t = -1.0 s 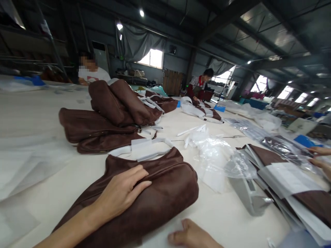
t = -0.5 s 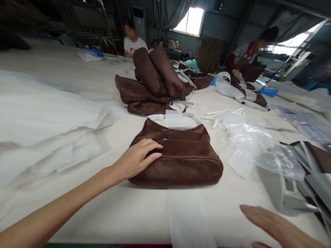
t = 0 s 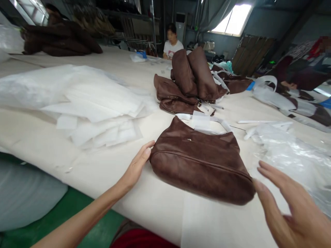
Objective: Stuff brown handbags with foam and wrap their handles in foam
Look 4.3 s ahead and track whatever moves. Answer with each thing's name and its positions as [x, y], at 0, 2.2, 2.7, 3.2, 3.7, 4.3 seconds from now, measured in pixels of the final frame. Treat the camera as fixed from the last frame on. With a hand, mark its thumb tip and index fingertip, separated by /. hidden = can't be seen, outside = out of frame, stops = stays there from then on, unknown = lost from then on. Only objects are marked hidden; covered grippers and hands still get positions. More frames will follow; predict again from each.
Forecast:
brown leather handbag: [201, 160] [197, 151] [197, 151] [197, 151] [197, 151] [204, 147]
wide white foam sheet: hidden [93, 102] [104, 105] [166, 138] [203, 176] [204, 176]
left hand: [150, 150]/[155, 143] [123, 110]/[128, 105] [115, 98]/[110, 98] [169, 174]/[174, 171] [176, 162]/[184, 150] [186, 156]/[186, 153]

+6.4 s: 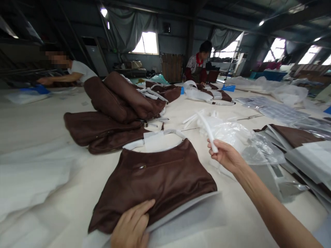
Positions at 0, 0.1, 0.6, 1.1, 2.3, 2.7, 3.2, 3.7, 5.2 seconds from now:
brown leather handbag: [155, 183] [157, 180] [163, 173] [162, 171] [171, 184] [170, 184] [167, 189] [168, 186] [169, 177]
long white foam strip: [158, 139] [158, 139] [158, 139] [158, 139] [158, 139] [158, 139] [154, 145] [150, 140] outside
wide white foam sheet: [184, 217] [178, 219] [174, 239] [180, 226] outside [172, 244] [176, 231] stops
white foam tube: [208, 132] [218, 130] outside [179, 217] [166, 241] [179, 237] hidden hidden hidden
left hand: [143, 222]/[149, 223] [145, 222]/[150, 224] [152, 217]/[142, 214] [154, 221]/[151, 212] [135, 226]/[136, 225] [168, 238]/[175, 204] [163, 243]/[176, 206] [161, 221]/[175, 207] [167, 200]/[166, 177]
right hand: [212, 140]/[206, 142] [223, 151]/[215, 150] [253, 247]/[242, 245] [211, 211]/[207, 204] [209, 206]/[192, 212] [212, 209]/[193, 212] [162, 144]/[164, 139] [153, 132]/[154, 135] outside

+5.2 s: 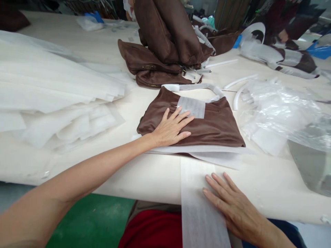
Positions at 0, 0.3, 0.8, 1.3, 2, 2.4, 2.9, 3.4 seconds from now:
brown leather handbag: [192, 123] [195, 120] [193, 123] [189, 121] [188, 120] [188, 117] [189, 122] [189, 120]
long white foam strip: [201, 205] [164, 211] [172, 185] [178, 153] [183, 124] stops
left hand: [190, 133]/[193, 117] [189, 131]/[193, 116] [187, 133]/[192, 118] [178, 123]/[188, 117] [181, 115]/[187, 118] [177, 113]/[180, 106] [169, 114]/[181, 107] [178, 113]/[186, 113]
right hand: [226, 205]/[204, 192] [180, 201]/[167, 192] [190, 182]/[178, 176] unknown

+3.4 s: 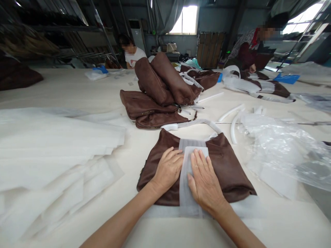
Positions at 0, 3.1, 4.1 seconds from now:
brown leather handbag: [195, 169] [185, 166] [187, 173]
long white foam strip: [192, 178] [194, 168] [197, 171]
piece of clear tape: hidden outside [201, 148]
left hand: [183, 162]/[190, 159] [197, 172]/[198, 157] [201, 181]/[200, 160]
right hand: [191, 175]/[191, 155] outside [201, 147]/[203, 144]

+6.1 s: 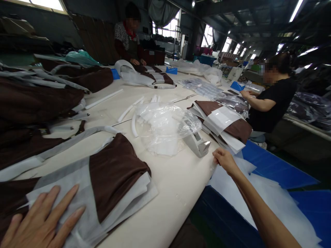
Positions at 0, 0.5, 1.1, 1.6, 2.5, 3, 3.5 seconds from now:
brown leather handbag: hidden [66, 217] [62, 227] [63, 224] [48, 227] [69, 217] [61, 223]
long white foam strip: hidden [71, 223] [74, 222] [72, 221] [53, 236] [70, 223] [64, 227]
wide white foam sheet: [124, 205] [124, 205] [124, 205] [124, 205] outside outside outside
piece of clear tape: [215, 161] [128, 215] [33, 207] [46, 195] hidden hidden hidden
right hand: [212, 154]/[217, 161] [131, 208]/[148, 212] [48, 196]/[49, 197] [28, 186]/[54, 179] [107, 226]/[106, 222] outside [115, 239]/[126, 244]

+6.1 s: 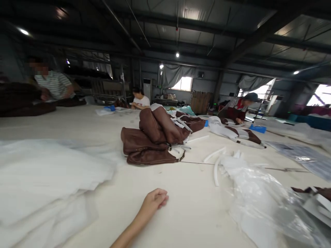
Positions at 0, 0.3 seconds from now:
left hand: [169, 195]/[167, 198] [160, 189]/[161, 192]

